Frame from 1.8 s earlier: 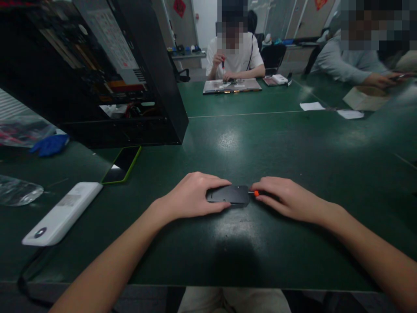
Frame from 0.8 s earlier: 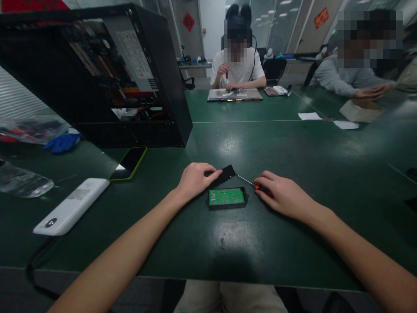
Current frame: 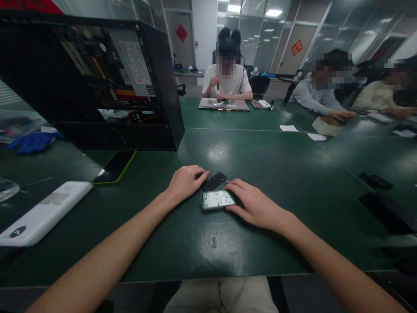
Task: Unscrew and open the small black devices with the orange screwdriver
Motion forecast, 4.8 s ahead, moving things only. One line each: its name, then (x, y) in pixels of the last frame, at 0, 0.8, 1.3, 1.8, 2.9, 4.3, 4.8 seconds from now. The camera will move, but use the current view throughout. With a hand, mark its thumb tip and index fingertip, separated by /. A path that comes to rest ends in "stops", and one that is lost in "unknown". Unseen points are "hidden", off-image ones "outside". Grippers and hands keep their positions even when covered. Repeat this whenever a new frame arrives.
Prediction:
black device body with green circuit board: (219, 200) (350, 168) (347, 171) stops
flat black device cover: (215, 181) (215, 182) (214, 182) (210, 183) (351, 162) (350, 166) (347, 167)
left hand: (208, 173)/(207, 177) (212, 178)/(212, 181) (204, 167)/(206, 169) (196, 163)/(200, 163) (197, 162)/(201, 162) (200, 164)/(202, 168) (202, 167)/(205, 170)
right hand: (228, 207)/(223, 192) (349, 170)/(364, 178) (283, 164)/(283, 155) (217, 187)/(210, 179) (346, 167)/(352, 163) (348, 160)/(351, 160) (345, 168)/(349, 164)

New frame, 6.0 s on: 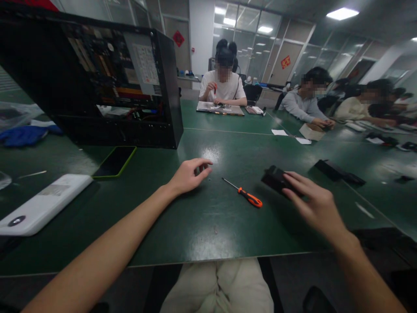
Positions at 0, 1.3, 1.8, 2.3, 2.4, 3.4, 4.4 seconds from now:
orange and black screwdriver: (241, 190) (241, 190) (241, 190) (241, 190) (241, 190) (244, 165) (239, 168)
black device body with green circuit board: (279, 182) (225, 196) stops
flat black device cover: (280, 177) (226, 190) stops
left hand: (210, 168)/(212, 165) (226, 195)/(231, 186) (226, 196)/(231, 186) (228, 195)/(233, 183) (228, 195)/(234, 185) (231, 198)/(235, 186) (231, 197)/(235, 185)

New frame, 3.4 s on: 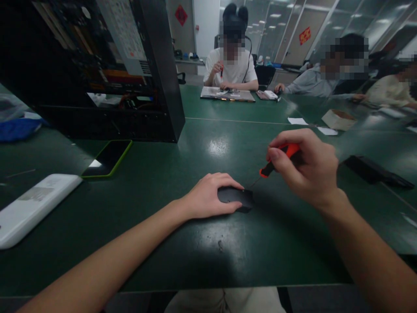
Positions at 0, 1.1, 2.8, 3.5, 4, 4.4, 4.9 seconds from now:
orange and black screwdriver: (264, 173) (256, 184) hidden (260, 173) (265, 175) (271, 178) (263, 183)
left hand: (241, 207)/(246, 191) (241, 206)/(246, 191) (234, 205)/(239, 190) (237, 205)/(238, 189) (240, 200)/(237, 184) (232, 199)/(237, 184) (232, 198)/(235, 187)
right hand: (269, 151)/(269, 149) (259, 165)/(252, 169) unknown

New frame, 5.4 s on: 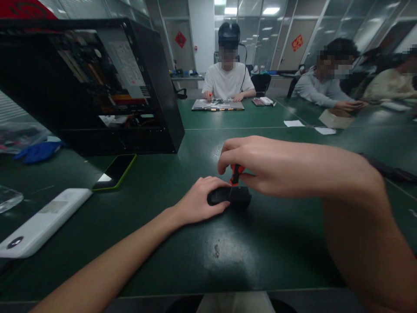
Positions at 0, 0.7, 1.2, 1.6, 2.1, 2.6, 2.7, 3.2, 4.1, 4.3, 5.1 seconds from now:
orange and black screwdriver: (235, 181) (229, 182) (219, 192) hidden hidden hidden hidden (228, 181) (248, 183) (263, 161) (270, 179)
black device body with green circuit board: (230, 198) (229, 198) (218, 196) (220, 197) (228, 197) (228, 198) (227, 198) (227, 198) (230, 199) (231, 199) (224, 195)
flat black device cover: (229, 194) (227, 193) (216, 192) (217, 193) (227, 193) (227, 193) (226, 193) (226, 194) (229, 194) (231, 193) (223, 190)
right hand: (240, 175)/(228, 179) (229, 180)/(219, 188) (229, 189)/(217, 198) (228, 188)/(215, 197) (224, 177)/(217, 181) (229, 177)/(224, 178) (230, 177)/(223, 182) (229, 184)/(223, 192) (252, 182)/(255, 187) (267, 160)/(263, 165) (273, 169)/(285, 182)

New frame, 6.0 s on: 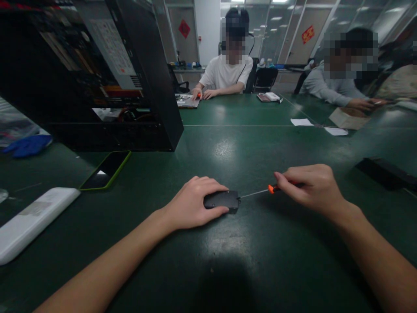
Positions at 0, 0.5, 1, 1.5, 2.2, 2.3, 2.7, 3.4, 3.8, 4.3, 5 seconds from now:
orange and black screwdriver: (272, 190) (272, 189) (272, 195) (268, 196) (266, 191) (270, 187) (268, 188) (241, 195) (238, 200) (239, 200) (240, 197)
left hand: (228, 210)/(230, 193) (228, 211)/(229, 193) (227, 212)/(229, 194) (224, 210)/(226, 192) (224, 206)/(226, 190) (224, 207)/(226, 190) (224, 206)/(226, 191) (225, 207)/(226, 191) (225, 208)/(226, 191) (216, 212)/(222, 185) (207, 206)/(211, 190)
right hand: (277, 177)/(287, 192) (276, 177)/(285, 190) (270, 201)/(269, 201) (263, 197)/(273, 207) (263, 194)/(271, 198) (264, 192)/(272, 196) (263, 192)/(270, 196) (241, 202)/(241, 199) (238, 208)/(240, 204) (239, 207)/(241, 204) (243, 204)/(241, 198)

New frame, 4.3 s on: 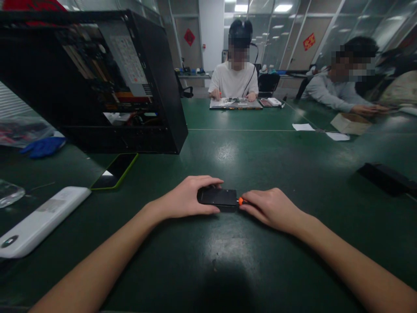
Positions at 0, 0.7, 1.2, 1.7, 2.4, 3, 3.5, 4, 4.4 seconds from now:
orange and black screwdriver: (241, 201) (243, 198) (247, 194) (237, 219) (230, 224) stops
black device body with green circuit board: (220, 203) (218, 202) (218, 202) (218, 202) (218, 202) (215, 201) (335, 178) outside outside
flat black device cover: (218, 197) (219, 195) (213, 176) (216, 179) (215, 186) stops
left hand: (219, 212)/(225, 186) (211, 206)/(214, 191) (209, 185)/(215, 176) (211, 176)/(211, 178) (209, 176)/(210, 178) (210, 171)/(211, 178) (201, 168)/(203, 177) (202, 169)/(203, 178) (196, 166)/(197, 177)
right hand: (241, 208)/(243, 205) (245, 205)/(243, 199) (249, 203)/(247, 197) (241, 225)/(241, 219) (235, 230)/(239, 223) (219, 211)/(217, 189) (344, 188)/(348, 174) outside (318, 199)/(317, 188)

